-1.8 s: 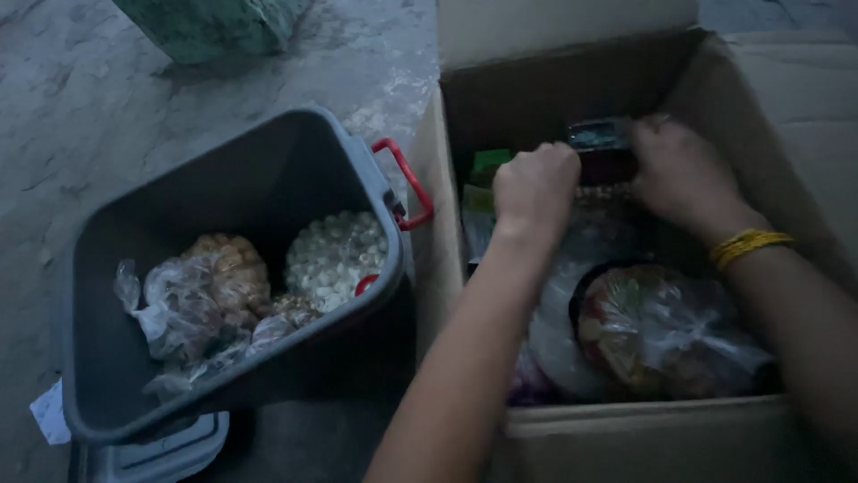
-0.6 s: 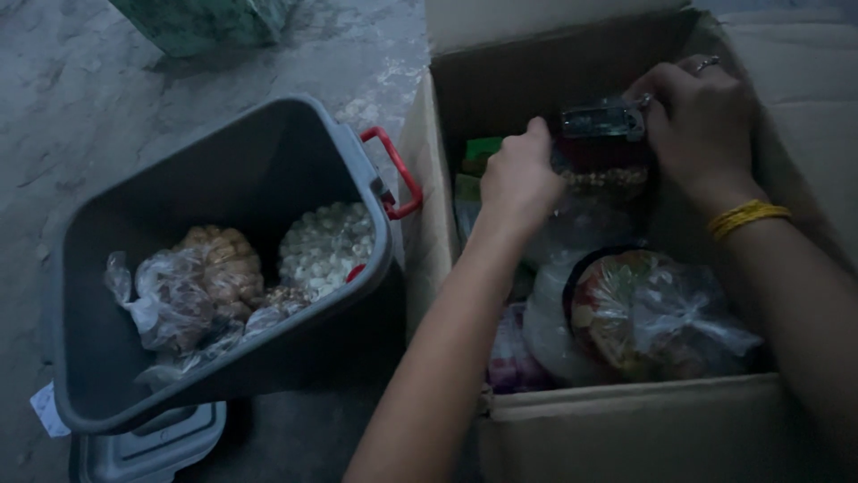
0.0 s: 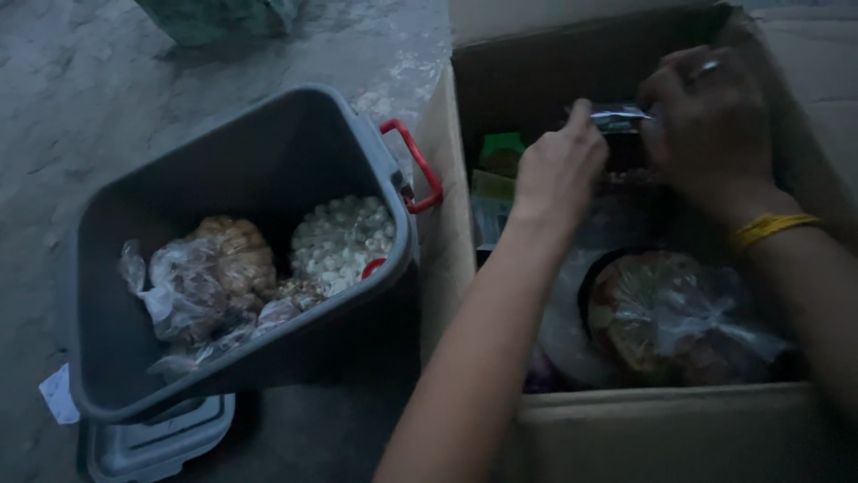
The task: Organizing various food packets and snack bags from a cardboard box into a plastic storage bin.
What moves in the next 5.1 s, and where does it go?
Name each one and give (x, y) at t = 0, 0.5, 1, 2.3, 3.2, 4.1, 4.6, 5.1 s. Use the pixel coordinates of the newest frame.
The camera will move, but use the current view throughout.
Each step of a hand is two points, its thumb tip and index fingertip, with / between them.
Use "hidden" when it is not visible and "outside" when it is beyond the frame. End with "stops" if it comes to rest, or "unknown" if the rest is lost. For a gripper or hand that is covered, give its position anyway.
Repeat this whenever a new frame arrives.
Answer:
bunch of small white foil sachets: (618, 118) (605, 112) (626, 113) (578, 129) (587, 118) (626, 102) (621, 121) (624, 111)
left hand: (575, 162)/(581, 138) (556, 179)/(556, 142) (555, 179)/(544, 147) (574, 114)/(562, 113) (582, 107)/(568, 116) (589, 109)/(574, 131) (584, 139)/(560, 128) (582, 143)/(559, 132)
right hand: (652, 112)/(661, 92) (637, 150)/(630, 100) (645, 167)/(640, 124) (596, 144)/(597, 110) (620, 113)/(623, 96) (655, 107)/(667, 97) (667, 128)/(675, 105) (623, 176)/(657, 115)

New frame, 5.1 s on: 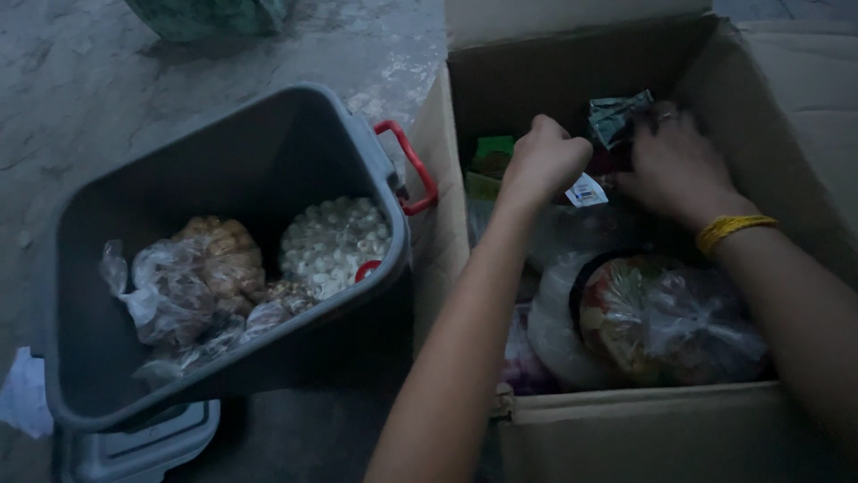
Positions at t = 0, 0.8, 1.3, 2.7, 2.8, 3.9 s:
left hand: (578, 148)/(555, 137) (576, 147)/(552, 126) (573, 151)/(552, 119) (572, 127)/(545, 104) (577, 134)/(552, 110) (578, 124)/(558, 96)
right hand: (615, 181)/(647, 122) (615, 170)/(647, 119) (604, 180)/(614, 113) (664, 101)/(675, 101) (656, 114)/(676, 119) (653, 127)/(666, 81)

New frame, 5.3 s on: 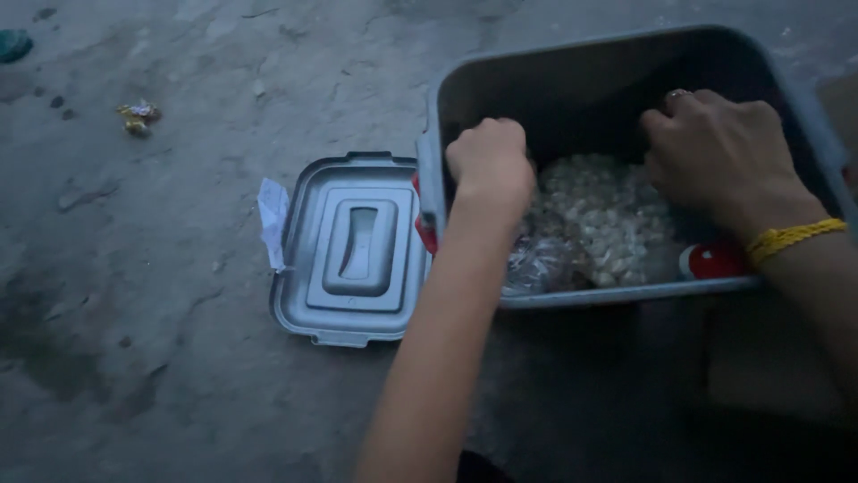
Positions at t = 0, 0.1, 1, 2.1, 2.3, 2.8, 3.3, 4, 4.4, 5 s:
clear plastic bag of dark brown food: (527, 201) (523, 204) (593, 144) (615, 185) (600, 186) (609, 179) (616, 183) (609, 182) (611, 161) (612, 156)
left hand: (513, 162)/(504, 151) (528, 160)/(516, 138) (609, 121)/(566, 102) (651, 142)/(635, 150) (638, 115)/(626, 141) (612, 136)/(609, 121) (618, 119)/(613, 111) (615, 119)/(607, 89) (624, 103)/(603, 119) (610, 118)/(616, 99)
right hand: (659, 144)/(673, 135) (660, 142)/(672, 131) (640, 116)/(643, 87) (654, 143)/(648, 129) (645, 135)/(644, 132) (637, 124)/(638, 106) (625, 132)/(607, 120) (625, 139)/(626, 99) (644, 105)/(646, 96) (630, 108)/(628, 94)

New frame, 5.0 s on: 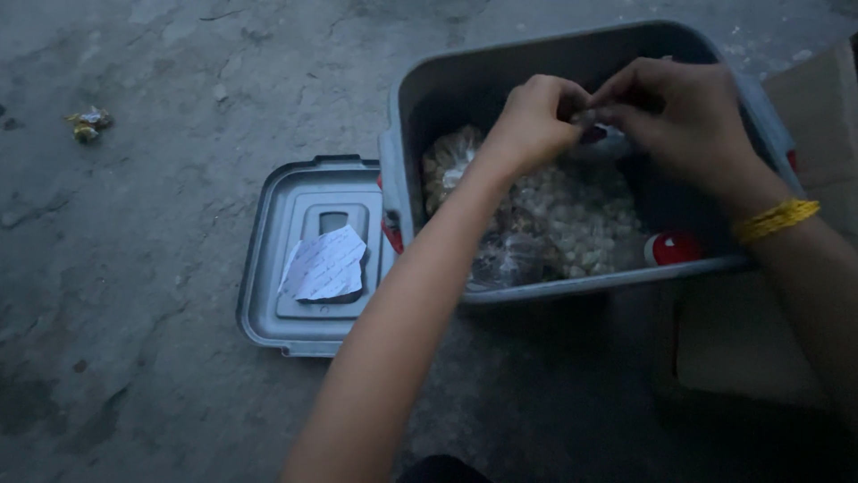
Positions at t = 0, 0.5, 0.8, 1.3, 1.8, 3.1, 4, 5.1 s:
clear plastic bag of dark brown food: (594, 150) (588, 176) (561, 164) (573, 176) (588, 183) (588, 160) (587, 170) (580, 199)
left hand: (590, 119)/(594, 101) (596, 116)/(591, 110) (576, 99)/(585, 105) (572, 120)/(593, 104) (579, 111)/(603, 69) (600, 91)/(588, 77) (573, 122)/(577, 105) (585, 169)/(591, 154)
right hand: (609, 108)/(606, 95) (618, 124)/(608, 113) (608, 114)/(609, 110) (595, 132)/(598, 97) (589, 144)/(605, 101) (613, 99)/(602, 93) (606, 101)/(615, 95) (612, 139)/(612, 134)

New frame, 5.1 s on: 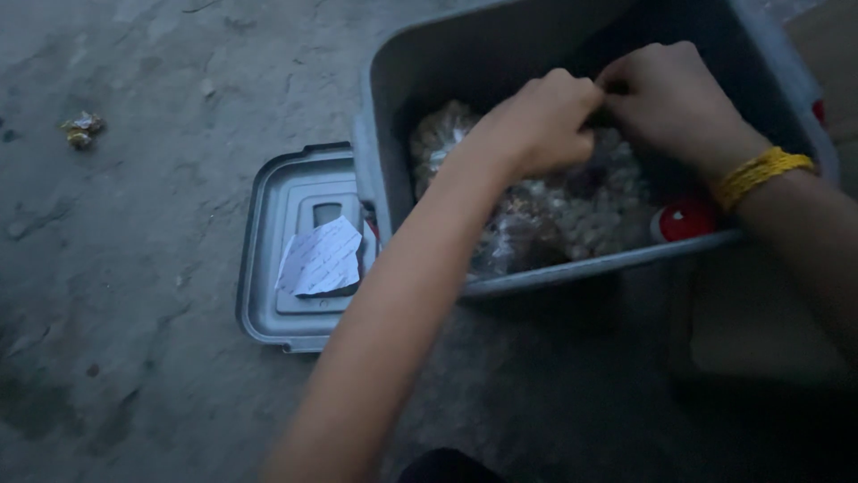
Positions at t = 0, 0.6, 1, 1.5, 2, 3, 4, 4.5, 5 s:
clear plastic bag of dark brown food: (582, 168) (551, 139) (544, 145) (550, 146) (552, 153) (543, 164) (561, 140) (563, 151) (567, 145)
left hand: (582, 135)/(588, 117) (553, 39)/(565, 65) (571, 80)/(570, 67) (577, 79)/(572, 75) (579, 89)/(570, 93) (551, 110)/(589, 44) (540, 46)/outside (560, 60)/(585, 31) (551, 86)/(569, 66)
right hand: (613, 98)/(614, 93) (585, 79)/(585, 69) (584, 67)/(588, 64) (593, 74)/(579, 64) (584, 91)/(581, 83) (588, 98)/(573, 66) (567, 101)/(565, 68) (600, 59)/(579, 88) (590, 64)/(600, 64)

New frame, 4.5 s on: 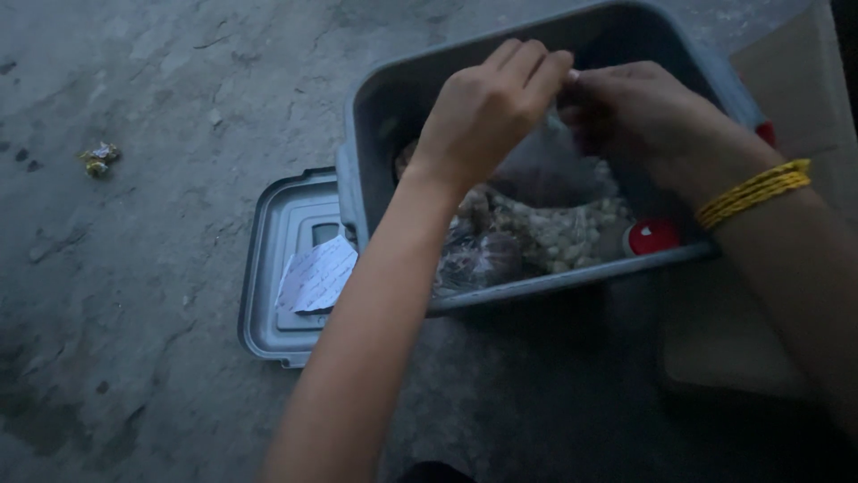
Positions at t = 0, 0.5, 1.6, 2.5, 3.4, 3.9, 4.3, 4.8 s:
clear plastic bag of dark brown food: (547, 164) (552, 158) outside outside outside outside outside outside
left hand: (538, 77)/(560, 49) (533, 101)/(548, 83) outside outside outside outside outside outside
right hand: (578, 74)/(560, 102) (571, 78)/(582, 77) outside outside outside outside outside outside

